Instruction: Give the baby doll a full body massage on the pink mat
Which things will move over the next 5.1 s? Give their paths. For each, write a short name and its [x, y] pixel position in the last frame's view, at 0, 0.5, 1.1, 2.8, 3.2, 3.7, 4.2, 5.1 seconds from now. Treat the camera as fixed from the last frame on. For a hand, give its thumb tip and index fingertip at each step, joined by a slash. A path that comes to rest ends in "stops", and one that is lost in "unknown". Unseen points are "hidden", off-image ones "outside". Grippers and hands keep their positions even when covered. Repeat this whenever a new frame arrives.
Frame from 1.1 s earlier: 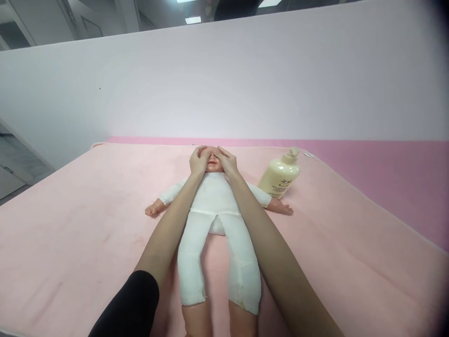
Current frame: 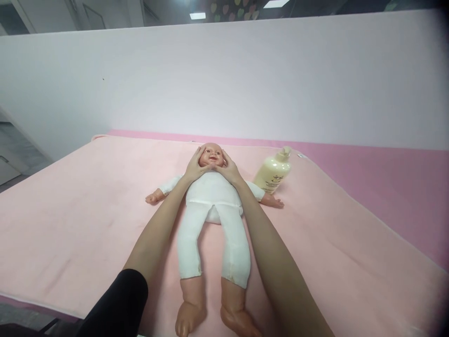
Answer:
left hand: [215, 165]/[207, 146] [209, 161]/[205, 146] [211, 162]/[205, 146] [211, 161]/[204, 147] [206, 156]/[205, 146] [214, 148]/[211, 138] [282, 138]/[295, 153] [237, 210]/[243, 200]
right hand: [211, 165]/[221, 148] [216, 161]/[219, 150] [213, 162]/[220, 149] [214, 160]/[220, 149] [218, 159]/[220, 149] [256, 136]/[250, 140] [296, 130]/[283, 140] [277, 132]/[269, 136]

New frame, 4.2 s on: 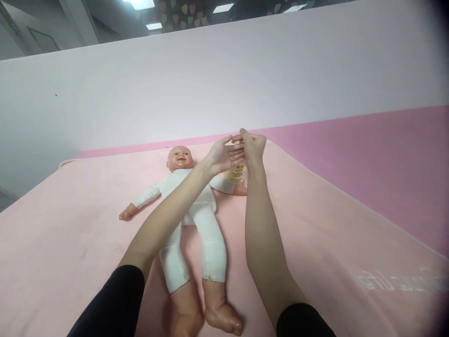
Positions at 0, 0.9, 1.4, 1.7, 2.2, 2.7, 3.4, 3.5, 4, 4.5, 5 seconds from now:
left hand: [233, 135]/[248, 146] [209, 210]/[214, 199] unknown
right hand: [243, 126]/[236, 136] [221, 133]/[217, 137] [165, 208]/[158, 197] [169, 200]/[166, 189] [181, 184]/[184, 175] [189, 180]/[187, 175] [184, 195]/[178, 201] [180, 194]/[172, 195] [193, 177]/[192, 173] [189, 186]/[185, 190] [176, 197]/[171, 198]

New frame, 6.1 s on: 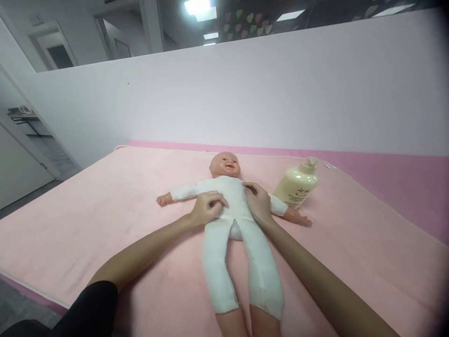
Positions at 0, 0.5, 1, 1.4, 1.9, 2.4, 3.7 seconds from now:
left hand: [221, 202]/[228, 207] [241, 215]/[248, 220] [237, 209]/[241, 193] [219, 193]/[219, 180] [216, 192]/[219, 181] [215, 190]/[221, 182] [175, 195]/[171, 188]
right hand: [247, 189]/[242, 184] [247, 189]/[241, 184] [244, 189]/[238, 184] [225, 204]/[218, 206] [220, 206]/[212, 209] [221, 199]/[214, 198] [284, 217]/[292, 212]

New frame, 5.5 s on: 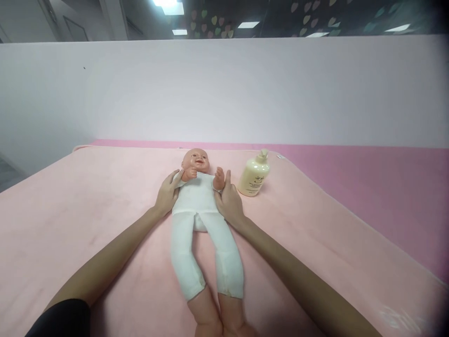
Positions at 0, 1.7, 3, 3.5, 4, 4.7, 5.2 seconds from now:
left hand: [177, 187]/[184, 170] [173, 184]/[166, 165] [173, 190]/[183, 175] unknown
right hand: [218, 191]/[226, 171] [234, 187]/[242, 180] [224, 193]/[222, 178] [231, 188]/[239, 181] [224, 190]/[227, 182] [221, 196]/[228, 187] [224, 196]/[228, 182]

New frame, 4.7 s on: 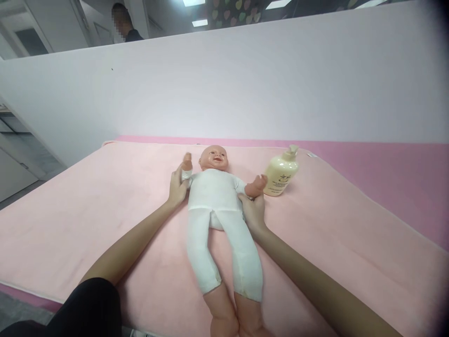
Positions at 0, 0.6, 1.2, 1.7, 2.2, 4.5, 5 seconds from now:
left hand: [188, 178]/[185, 163] [188, 179]/[188, 163] [191, 182]/[194, 167] unknown

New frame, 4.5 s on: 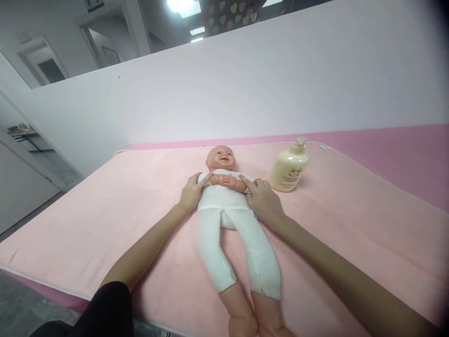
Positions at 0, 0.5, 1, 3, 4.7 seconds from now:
right hand: [250, 191]/[241, 177] [270, 184]/[276, 181] [258, 184]/[263, 178] [251, 191]/[249, 177] [258, 186]/[261, 186]

